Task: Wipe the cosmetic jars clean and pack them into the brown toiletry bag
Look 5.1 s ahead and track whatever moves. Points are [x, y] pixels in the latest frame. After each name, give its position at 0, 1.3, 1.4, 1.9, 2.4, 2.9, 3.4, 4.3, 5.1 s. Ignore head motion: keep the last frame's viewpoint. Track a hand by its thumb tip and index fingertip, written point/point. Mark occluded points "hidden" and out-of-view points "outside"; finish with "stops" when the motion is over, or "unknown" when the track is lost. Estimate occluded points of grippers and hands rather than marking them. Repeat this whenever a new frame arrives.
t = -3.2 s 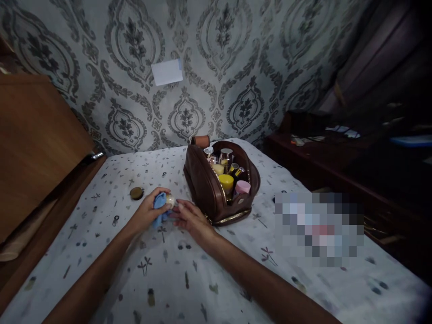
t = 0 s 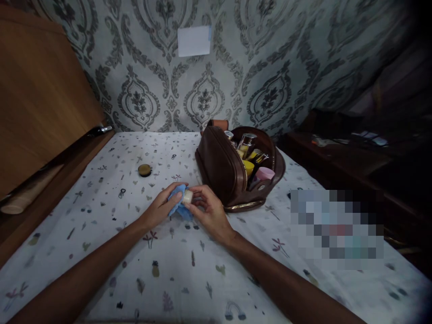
blue cloth: [178, 202] [179, 197] [179, 197] [177, 200] [177, 200] [174, 202] [177, 205] [172, 212] [179, 211]
left hand: [183, 191]/[188, 187] [184, 195]/[184, 184] [185, 198]/[184, 184] [183, 193]/[180, 186] [185, 200]/[181, 186] [183, 191]/[181, 185] [184, 193]/[186, 186] [180, 193]/[177, 201] [184, 183]/[179, 193]
right hand: [184, 203]/[188, 193] [186, 199]/[188, 195] [187, 197]/[187, 198] [186, 200]/[190, 191] [192, 193]/[191, 195] [180, 208]/[186, 191] [185, 202]/[192, 195] [179, 216]/[183, 198] [185, 209]/[189, 189]

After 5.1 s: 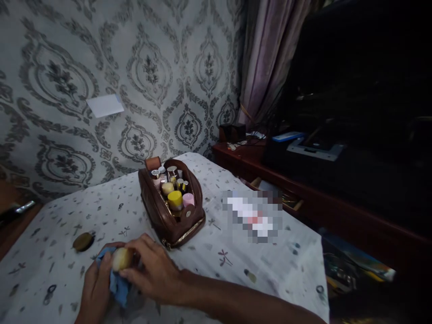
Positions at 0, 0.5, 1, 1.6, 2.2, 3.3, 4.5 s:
blue cloth: [116, 281] [148, 237] [159, 230] [159, 228] [158, 231] [157, 233] [158, 230]
small pale yellow jar: [122, 259] [164, 231] [200, 202] [175, 208] [171, 211] hidden hidden
left hand: [112, 247]/[119, 256] [143, 225]/[157, 213] [160, 227]/[168, 207] [162, 226]/[169, 203] [160, 228]/[166, 207] [157, 230]/[164, 211] [160, 227]/[166, 207]
right hand: [117, 278]/[120, 250] [167, 247]/[162, 222] [206, 209]/[202, 191] [176, 213]/[177, 214] [177, 215]/[177, 218] [173, 212]/[171, 216] [176, 215]/[169, 218]

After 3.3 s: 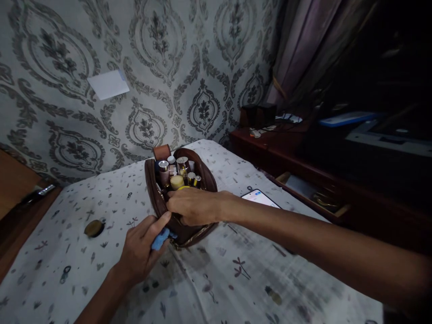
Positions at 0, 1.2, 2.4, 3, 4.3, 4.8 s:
blue cloth: [161, 239] [161, 238] [145, 238] hidden [116, 254] [119, 267]
black jar with gold lid: [95, 229] [95, 229] [95, 229] [95, 229] [145, 230] [147, 239]
left hand: [161, 234]/[170, 213] [164, 233]/[172, 210] [144, 239]/[146, 215] unknown
right hand: [181, 213]/[178, 216] [184, 217]/[176, 218] [173, 275]/[165, 263] [153, 255]/[156, 223] [119, 261]/[134, 234] [117, 269]/[130, 247]

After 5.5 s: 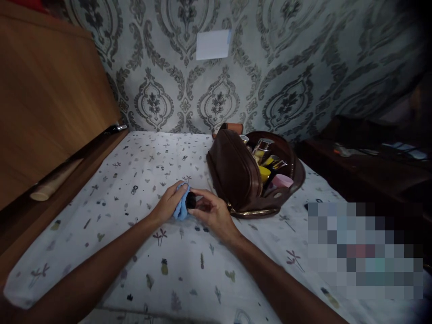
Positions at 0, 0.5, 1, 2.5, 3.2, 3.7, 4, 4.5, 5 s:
blue cloth: [181, 204] [179, 203] [178, 206] [181, 205] [182, 197] [183, 203] [189, 201] [185, 204] [183, 206]
black jar with gold lid: [191, 201] [189, 200] [189, 199] [192, 198] [199, 194] [193, 196] [192, 195] [190, 196] [189, 191]
left hand: [190, 184]/[185, 196] [186, 185]/[184, 190] [186, 180]/[186, 190] [187, 184]/[187, 191] [195, 195]/[191, 183] [187, 186]/[193, 184] [195, 202]/[200, 190] [190, 194]/[190, 195] [190, 188]/[193, 186]
right hand: [187, 211]/[189, 192] [185, 213]/[188, 196] [186, 212]/[189, 193] [188, 207]/[192, 194] [193, 198]/[194, 193] [190, 202]/[194, 194] [203, 194]/[196, 199] [195, 204]/[195, 198] [198, 197]/[198, 189]

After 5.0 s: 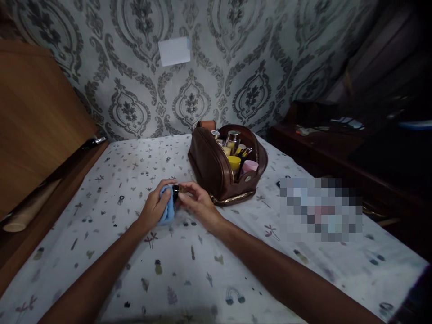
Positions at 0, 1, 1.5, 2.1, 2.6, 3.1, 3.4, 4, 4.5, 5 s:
black jar with gold lid: [175, 191] [176, 189] [176, 188] [181, 194] [181, 194] [179, 191] [179, 191] [183, 195] [181, 194] [181, 198]
left hand: [171, 188]/[176, 185] [179, 198]/[177, 183] [179, 197]/[177, 185] [181, 204]/[184, 185] [180, 205]/[184, 186] [182, 201]/[179, 184] [182, 200]/[179, 184] [183, 204]/[182, 187] [181, 202]/[181, 186] [175, 186]/[175, 187]
right hand: [179, 195]/[180, 187] [182, 192]/[182, 186] [181, 192]/[182, 186] [187, 182]/[185, 195] [187, 182]/[185, 195] [185, 185]/[183, 195] [185, 185]/[184, 195] [187, 182]/[182, 199] [186, 185]/[185, 193] [175, 212]/[176, 192]

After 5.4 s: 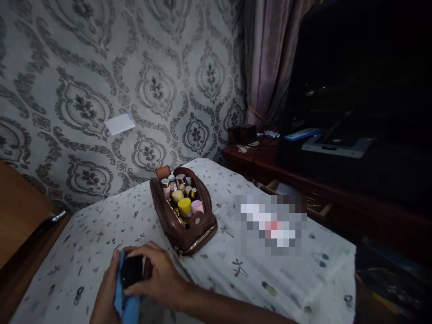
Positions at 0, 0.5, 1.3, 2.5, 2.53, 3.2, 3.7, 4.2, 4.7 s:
blue cloth: [126, 295] [138, 291] [123, 260] [135, 245] stops
black jar with gold lid: [133, 271] [147, 258] [152, 271] [148, 270] [150, 267] [181, 169] [179, 169] [179, 175] [179, 187]
left hand: [122, 249]/[135, 253] [139, 242]/[140, 239] [125, 243]/[125, 239] [167, 183]/[169, 181] [166, 182]/[168, 181] [171, 184]/[172, 182] [173, 191]/[173, 185] [175, 188]/[175, 181] [169, 178]/[171, 177]
right hand: [115, 305]/[123, 259] [135, 283]/[136, 247] [148, 291]/[149, 263] [138, 297]/[139, 259] [139, 295]/[140, 256] [176, 175]/[179, 167] [174, 174]/[178, 168] [179, 183]/[177, 175] [178, 194]/[177, 185]

